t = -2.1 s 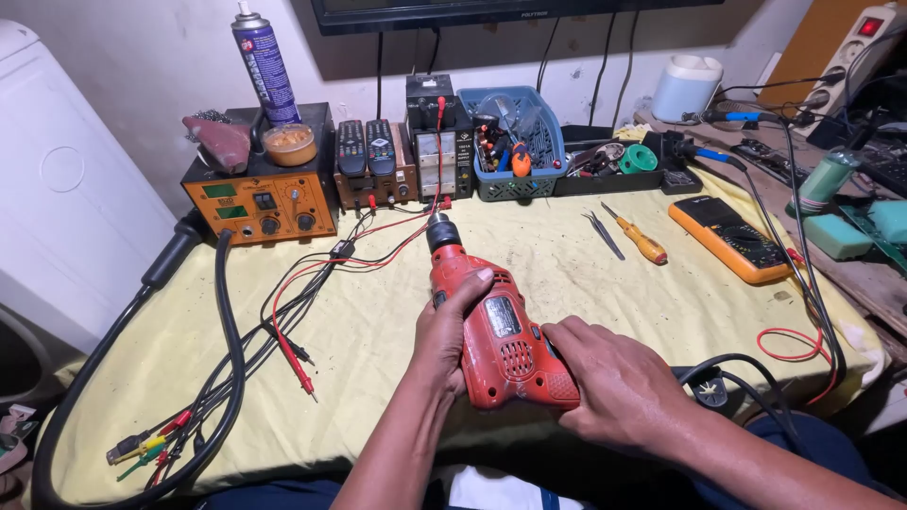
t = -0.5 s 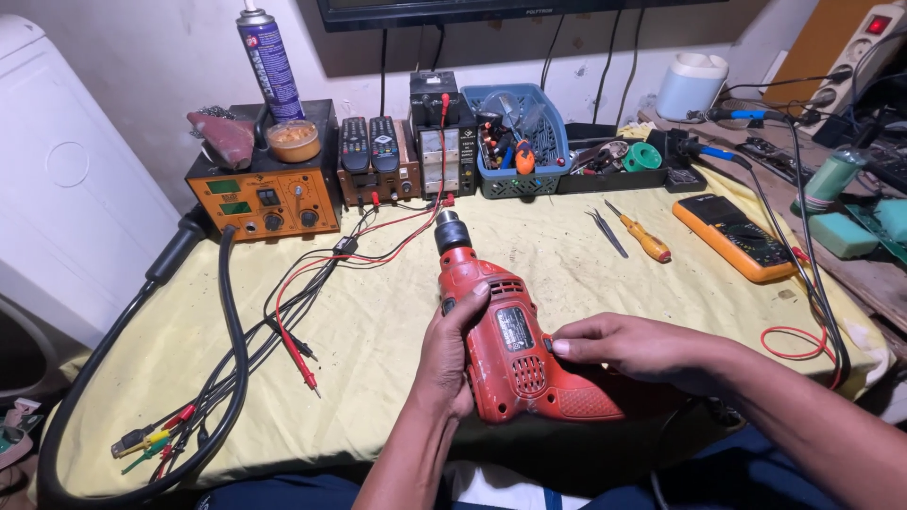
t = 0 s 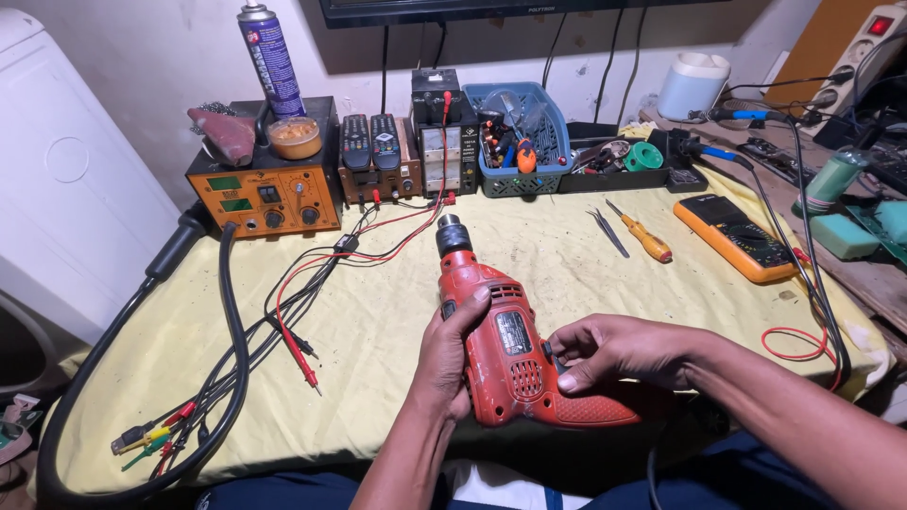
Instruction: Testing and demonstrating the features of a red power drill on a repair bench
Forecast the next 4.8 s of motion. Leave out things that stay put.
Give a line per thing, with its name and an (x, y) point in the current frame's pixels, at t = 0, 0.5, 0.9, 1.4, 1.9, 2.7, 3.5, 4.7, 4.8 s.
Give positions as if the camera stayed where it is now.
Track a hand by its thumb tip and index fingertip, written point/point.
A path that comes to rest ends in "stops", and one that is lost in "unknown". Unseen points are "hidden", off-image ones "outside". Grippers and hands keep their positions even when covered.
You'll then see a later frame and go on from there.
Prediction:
left hand: (501, 286)/(495, 282) (485, 289)/(498, 289) (482, 285)/(490, 288) (481, 289)/(497, 296) (486, 294)/(499, 295) (497, 288)/(493, 284) (497, 287)/(496, 286) (477, 291)/(502, 298) (492, 291)/(493, 291)
right hand: (555, 393)/(535, 375) (568, 414)/(536, 376) (569, 416)/(580, 393) (569, 422)/(574, 394) (550, 382)/(542, 378) (545, 386)/(535, 374) (544, 392)/(527, 377) (549, 455)/(557, 388) (540, 403)/(543, 369)

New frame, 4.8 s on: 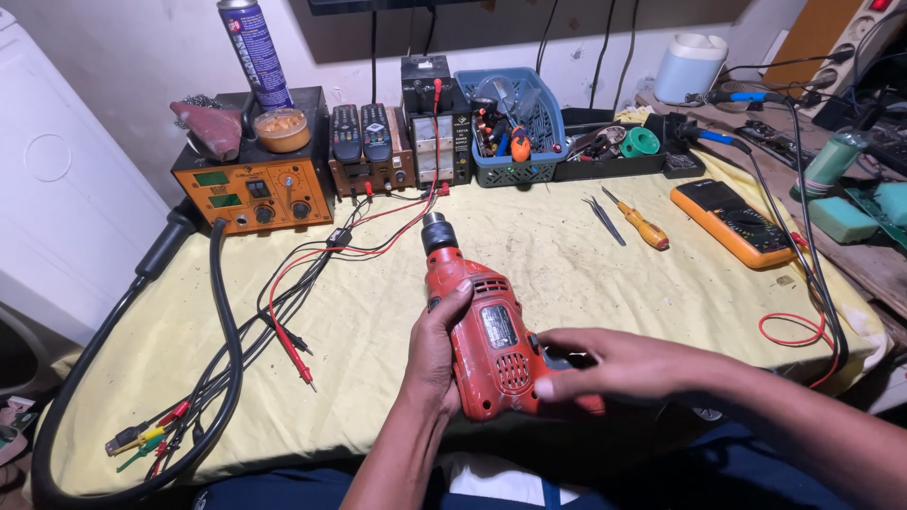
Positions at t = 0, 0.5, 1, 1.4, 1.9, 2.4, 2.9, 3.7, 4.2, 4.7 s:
red power drill: (497, 337) (499, 337) (505, 332) (509, 327) (511, 325) (509, 333) (502, 335) (505, 338) stops
left hand: (487, 280)/(488, 280) (485, 280)/(485, 281) (455, 275)/(469, 277) (439, 299)/(459, 292) (447, 298)/(462, 290) (490, 278)/(485, 281) (482, 283)/(485, 293) (485, 286)/(482, 295) stops
right hand: (537, 393)/(539, 358) (529, 334)/(508, 343) (530, 325)/(504, 332) (530, 313)/(506, 328) (534, 297)/(515, 327) (566, 456)/(524, 324) (565, 407)/(576, 390) (558, 417)/(571, 383) (543, 342)/(536, 365) (543, 351)/(545, 371)

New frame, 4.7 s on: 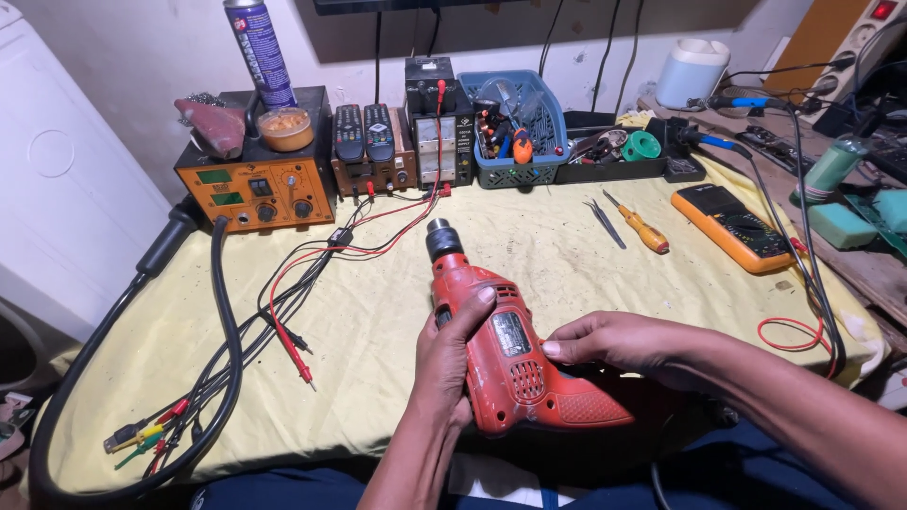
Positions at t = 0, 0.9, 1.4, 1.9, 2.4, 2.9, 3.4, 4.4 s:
red power drill: (509, 344) (504, 345) (504, 346) (506, 348) (504, 352) (503, 357) (499, 363) (497, 369)
left hand: (490, 293)/(481, 295) (487, 294)/(481, 300) (487, 293)/(483, 300) (464, 283)/(482, 297) (423, 288)/(487, 303) (429, 286)/(499, 306) (435, 293)/(493, 310) (463, 302)/(475, 318)
right hand: (543, 354)/(545, 375) (559, 422)/(573, 402) (551, 422)/(570, 395) (551, 426)/(571, 395) (551, 430)/(570, 400) (549, 434)/(569, 402) (547, 438)/(569, 407) (547, 440)/(565, 414)

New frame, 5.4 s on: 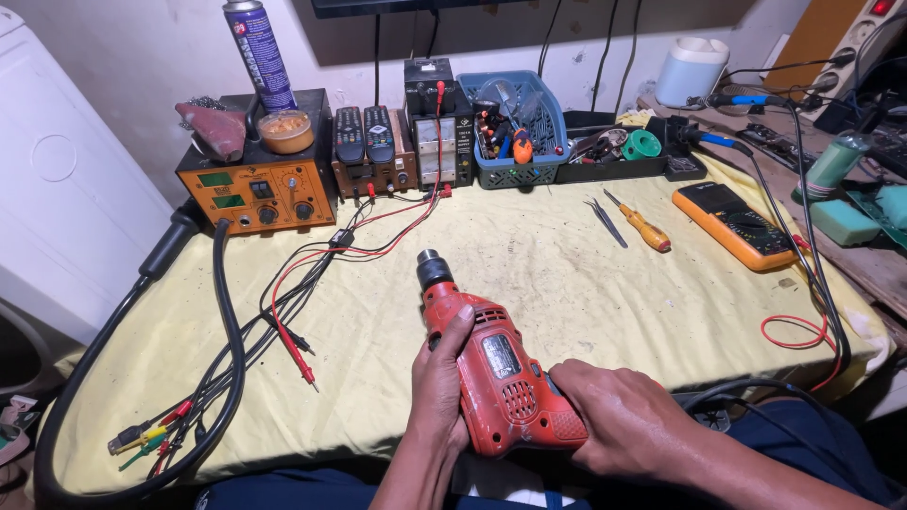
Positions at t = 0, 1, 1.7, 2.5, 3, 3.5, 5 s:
left hand: (471, 308)/(476, 322) (432, 334)/(452, 337) (435, 338)/(452, 346) (436, 330)/(446, 341) (431, 333)/(449, 345) (435, 341)/(452, 347) (442, 323)/(452, 335)

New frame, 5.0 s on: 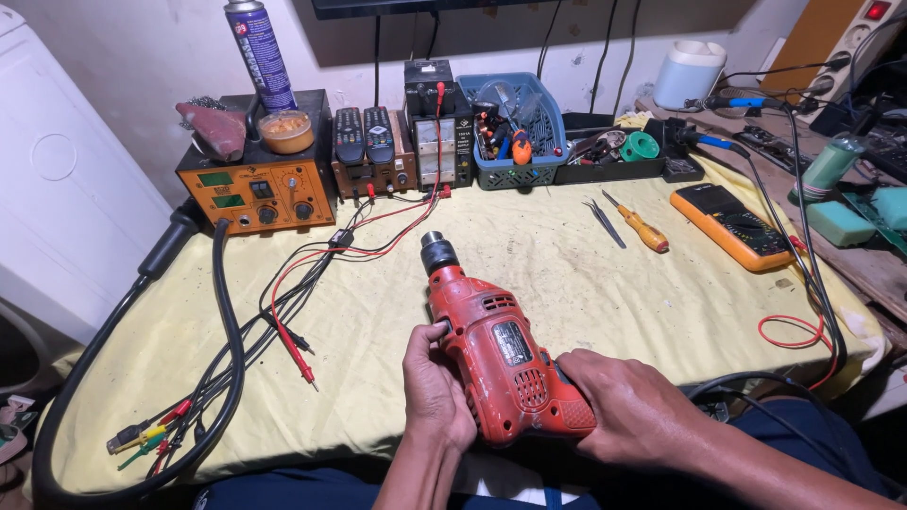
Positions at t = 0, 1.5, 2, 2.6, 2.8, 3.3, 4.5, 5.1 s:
left hand: (442, 322)/(451, 334) (453, 307)/(486, 306) (441, 322)/(458, 331) (476, 305)/(487, 304) (474, 307)/(489, 306) (472, 309)/(479, 305) (407, 250)/(443, 281) (410, 259)/(440, 286)
right hand: (557, 426)/(572, 404) (556, 424)/(569, 405) (556, 425)/(572, 404) (556, 414)/(565, 392) (553, 413)/(564, 395) (550, 413)/(559, 389) (551, 402)/(554, 380) (541, 409)/(554, 391)

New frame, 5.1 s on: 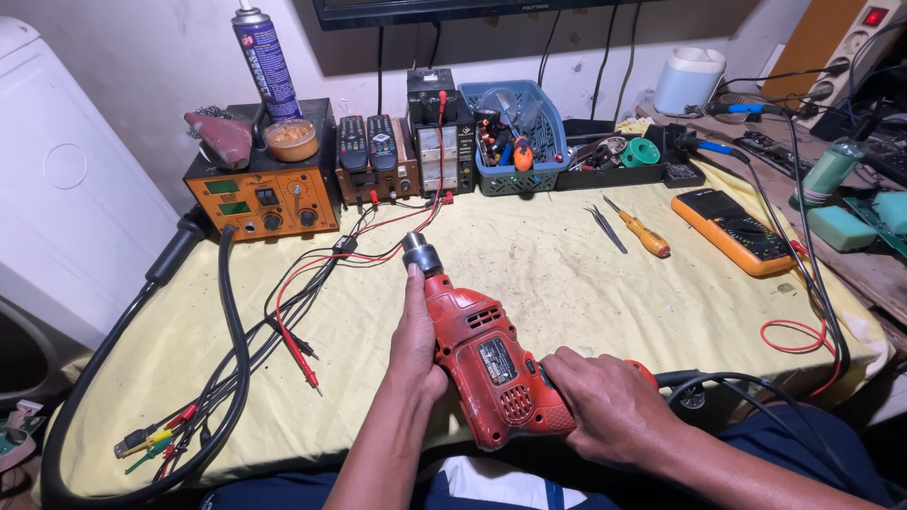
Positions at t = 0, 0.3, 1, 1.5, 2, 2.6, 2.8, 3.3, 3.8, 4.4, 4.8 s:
red power drill: (497, 367) (498, 366) (497, 368) (496, 370) (496, 371) (496, 372) (497, 372) (496, 354) (500, 346) stops
left hand: (413, 265)/(443, 292) (413, 262)/(441, 291) (414, 267)/(443, 291) (416, 268)/(442, 292) (415, 270)/(441, 296) (415, 271)/(442, 296) (413, 272)/(443, 292) (418, 279)/(444, 300) (434, 284)/(452, 294) (440, 278)/(460, 291) (478, 292)/(428, 310)
right hand: (544, 414)/(557, 396) (551, 414)/(557, 394) (552, 414)/(564, 400) (554, 418)/(560, 399) (547, 420)/(559, 400) (547, 419)/(561, 401) (545, 420)/(559, 402) (546, 412)/(552, 394) (562, 411)/(551, 386) (570, 414)/(556, 384) (566, 418)/(552, 386)

